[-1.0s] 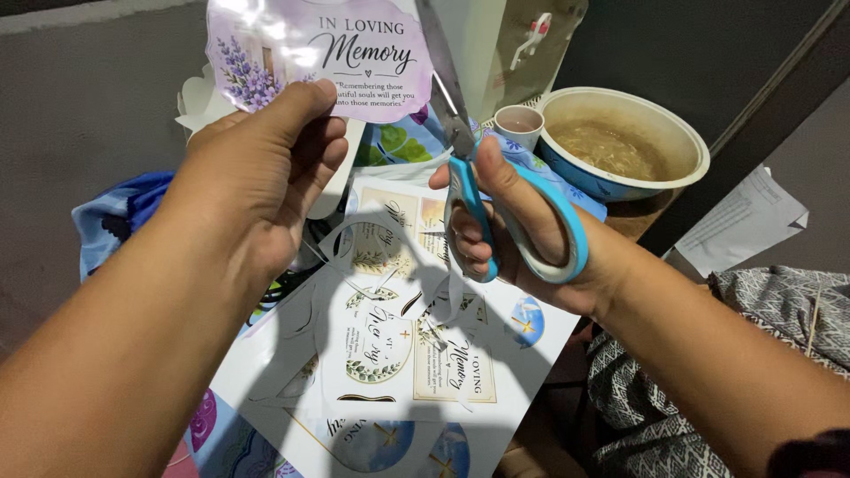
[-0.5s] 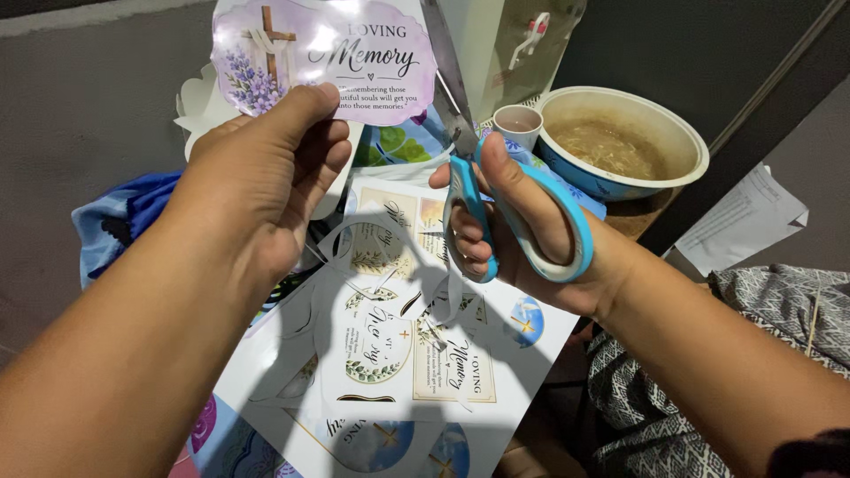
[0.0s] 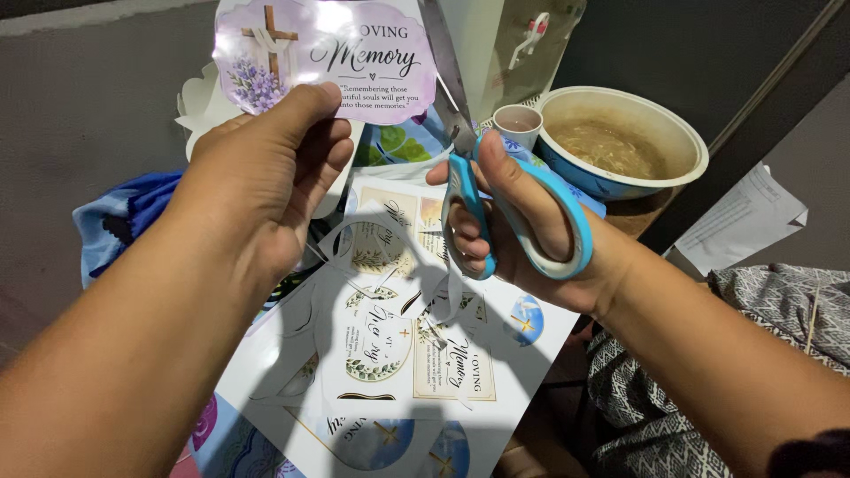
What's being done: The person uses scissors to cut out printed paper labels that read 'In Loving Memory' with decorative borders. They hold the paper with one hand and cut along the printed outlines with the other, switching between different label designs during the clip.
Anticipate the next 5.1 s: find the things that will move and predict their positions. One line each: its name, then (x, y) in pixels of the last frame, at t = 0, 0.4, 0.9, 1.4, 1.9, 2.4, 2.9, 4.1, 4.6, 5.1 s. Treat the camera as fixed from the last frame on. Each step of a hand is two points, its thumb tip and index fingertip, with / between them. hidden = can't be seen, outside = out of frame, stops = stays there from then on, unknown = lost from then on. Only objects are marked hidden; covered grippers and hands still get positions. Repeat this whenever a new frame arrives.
purple memorial paper label: (325, 58) (327, 58) (328, 58) (340, 68) (331, 65) (336, 62) (343, 68) (338, 83) (371, 90) (283, 64)
blue-handled scissors: (477, 157) (478, 156) (478, 155) (480, 151) (480, 157) (482, 158) (483, 155) (470, 167) (496, 109) (478, 156)
left hand: (331, 96)/(325, 108) (331, 95)/(325, 106) (333, 96)/(329, 108) (349, 108)/(345, 123) (332, 101)/(331, 112) (340, 100)/(336, 115) (355, 110)/(348, 121) (348, 123)/(345, 137) (366, 134)/(360, 150) (312, 98)/(330, 106)
right hand: (497, 131)/(434, 189) (500, 125)/(432, 188) (503, 125)/(432, 189) (512, 119)/(437, 181) (511, 127)/(438, 192) (514, 128)/(440, 190) (516, 127)/(438, 188) (495, 146)/(438, 203) (447, 136)/(473, 127) (461, 160)/(443, 191)

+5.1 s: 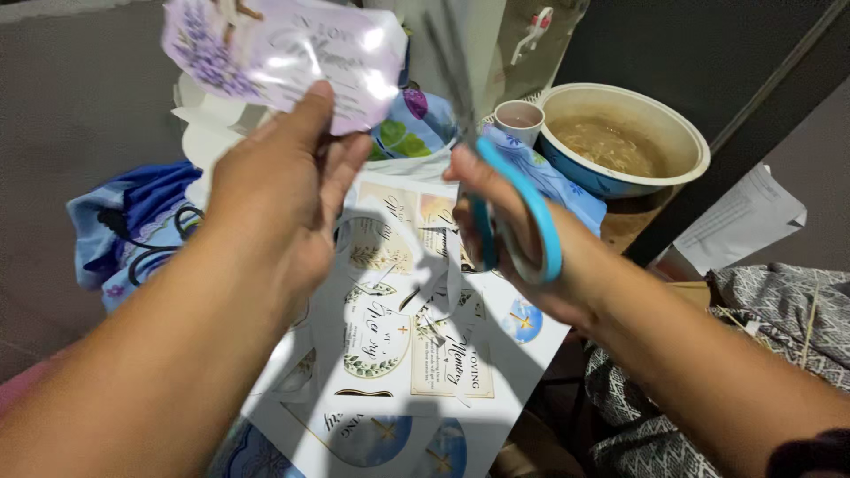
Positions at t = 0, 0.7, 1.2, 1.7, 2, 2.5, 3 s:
purple memorial paper label: (284, 56) (317, 58) (324, 63) (315, 60) (315, 57) (320, 45) (328, 60)
blue-handled scissors: (481, 151) (460, 147) (459, 146) (460, 147) (461, 153) (460, 168) (465, 160)
left hand: (314, 90)/(332, 98) (353, 93)/(369, 101) (366, 101)/(385, 118) (350, 98)/(364, 104) (347, 95)/(359, 101) (329, 72)/(344, 91) (359, 89)/(371, 100)
right hand: (463, 155)/(445, 186) (456, 132)/(420, 177) (469, 128)/(421, 178) (461, 137)/(424, 182) (464, 143)/(426, 188) (464, 163)/(423, 203) (481, 148)/(425, 194)

